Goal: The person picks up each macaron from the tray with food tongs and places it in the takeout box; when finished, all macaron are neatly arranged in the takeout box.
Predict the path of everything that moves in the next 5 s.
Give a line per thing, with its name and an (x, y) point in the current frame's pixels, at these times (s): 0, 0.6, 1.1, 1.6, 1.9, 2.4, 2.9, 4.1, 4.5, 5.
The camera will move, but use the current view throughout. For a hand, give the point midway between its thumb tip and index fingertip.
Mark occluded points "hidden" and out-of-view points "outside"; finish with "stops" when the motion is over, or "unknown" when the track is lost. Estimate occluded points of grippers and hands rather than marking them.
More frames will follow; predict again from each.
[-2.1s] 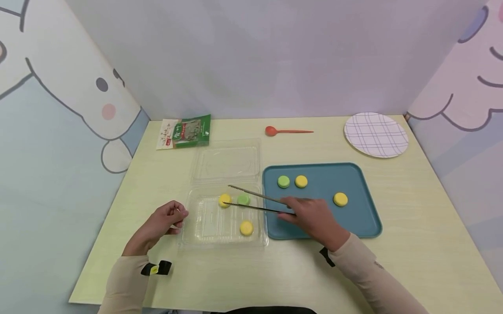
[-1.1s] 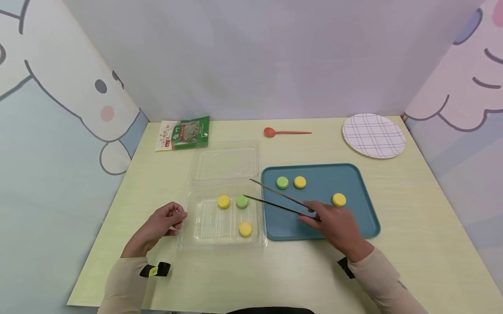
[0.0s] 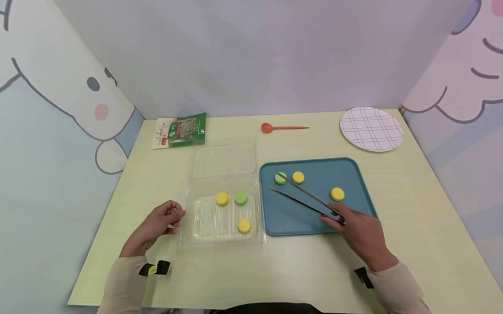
metal food tongs: (309, 201) (327, 202) (350, 212) (362, 214) (364, 216) (364, 216) (364, 213) (324, 199) (307, 198) (281, 205)
yellow macaron: (337, 194) (337, 194) (337, 194) (337, 194) (337, 194) (337, 192) (337, 189) (293, 183) (275, 184) (249, 197)
right hand: (329, 218) (346, 224) (369, 233) (380, 235) (384, 236) (384, 236) (383, 232) (344, 218) (327, 215) (302, 218)

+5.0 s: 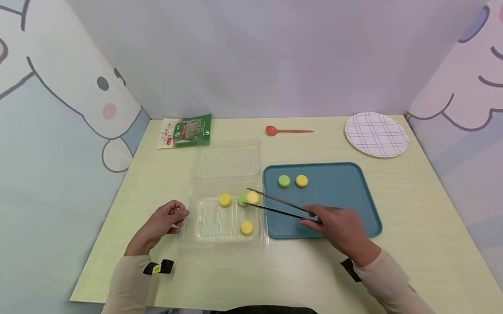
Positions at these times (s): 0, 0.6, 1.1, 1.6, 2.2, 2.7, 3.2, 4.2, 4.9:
metal food tongs: (284, 208) (268, 217) (260, 222) (254, 222) (249, 222) (253, 222) (255, 222) (253, 220) (267, 212)
yellow macaron: (252, 198) (237, 212) (231, 219) (226, 222) (222, 223) (226, 224) stops
right hand: (305, 221) (288, 229) (281, 230) (273, 230) (266, 230) (271, 231) (273, 232) (270, 228) (286, 223)

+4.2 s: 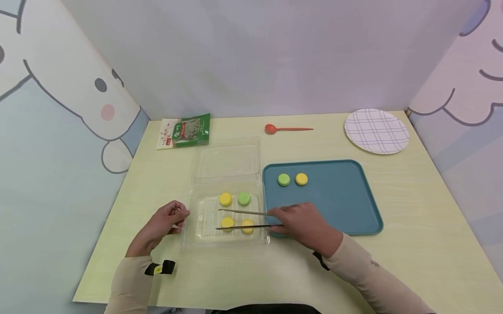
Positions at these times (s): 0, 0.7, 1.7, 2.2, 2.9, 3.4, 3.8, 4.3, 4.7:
metal food tongs: (253, 220) (267, 212) (288, 202) (298, 199) (312, 198) (318, 195) (316, 196) (310, 195) (308, 194)
right hand: (270, 227) (285, 222) (308, 216) (319, 215) (332, 213) (337, 211) (335, 211) (328, 209) (325, 208)

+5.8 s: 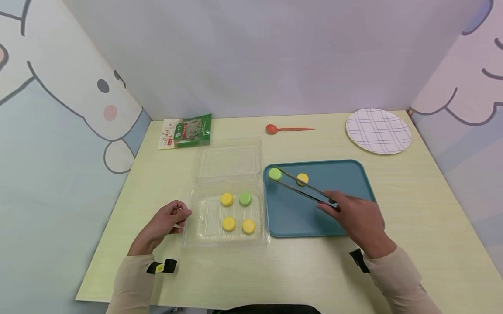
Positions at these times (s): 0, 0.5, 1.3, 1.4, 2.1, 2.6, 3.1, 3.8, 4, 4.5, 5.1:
metal food tongs: (307, 189) (286, 194) (264, 203) (261, 203) (246, 208) (236, 206) (231, 204) (231, 202) (232, 202) (235, 202) (248, 202)
green macaron: (275, 174) (256, 181) (233, 195) (230, 197) (218, 203) (210, 202) stops
right hand: (324, 204) (306, 207) (283, 215) (280, 215) (268, 220) (254, 217) (248, 214) (247, 212) (248, 211) (253, 214) (266, 214)

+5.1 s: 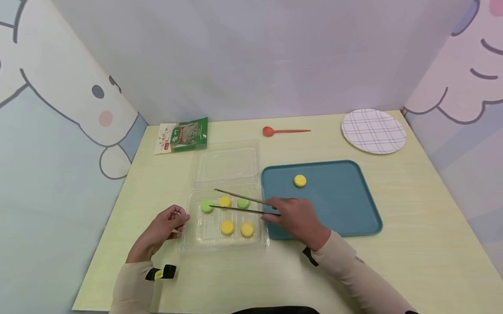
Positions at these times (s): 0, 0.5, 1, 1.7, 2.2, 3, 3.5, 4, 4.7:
metal food tongs: (247, 204) (258, 203) (270, 200) (289, 198) (301, 198) (322, 199) (325, 198) (325, 198) (319, 192)
yellow macaron: (299, 181) (299, 181) (299, 181) (299, 181) (299, 181) (299, 181) (299, 181) (300, 179) (289, 173)
right hand: (265, 216) (274, 215) (288, 213) (307, 214) (319, 216) (340, 219) (343, 216) (343, 215) (336, 207)

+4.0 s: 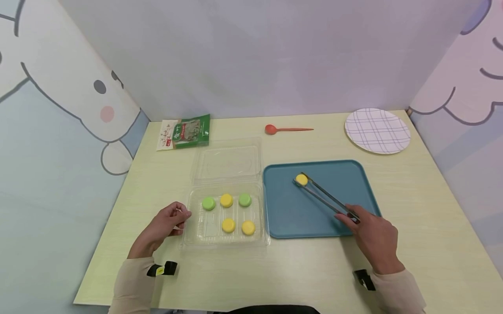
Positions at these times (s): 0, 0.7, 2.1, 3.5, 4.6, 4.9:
metal food tongs: (327, 198) (321, 192) (283, 197) (252, 219) (232, 226) (230, 228)
yellow macaron: (302, 179) (291, 173) (250, 187) (222, 218) (208, 227) (209, 228)
right hand: (345, 216) (338, 208) (302, 211) (273, 230) (249, 236) (248, 237)

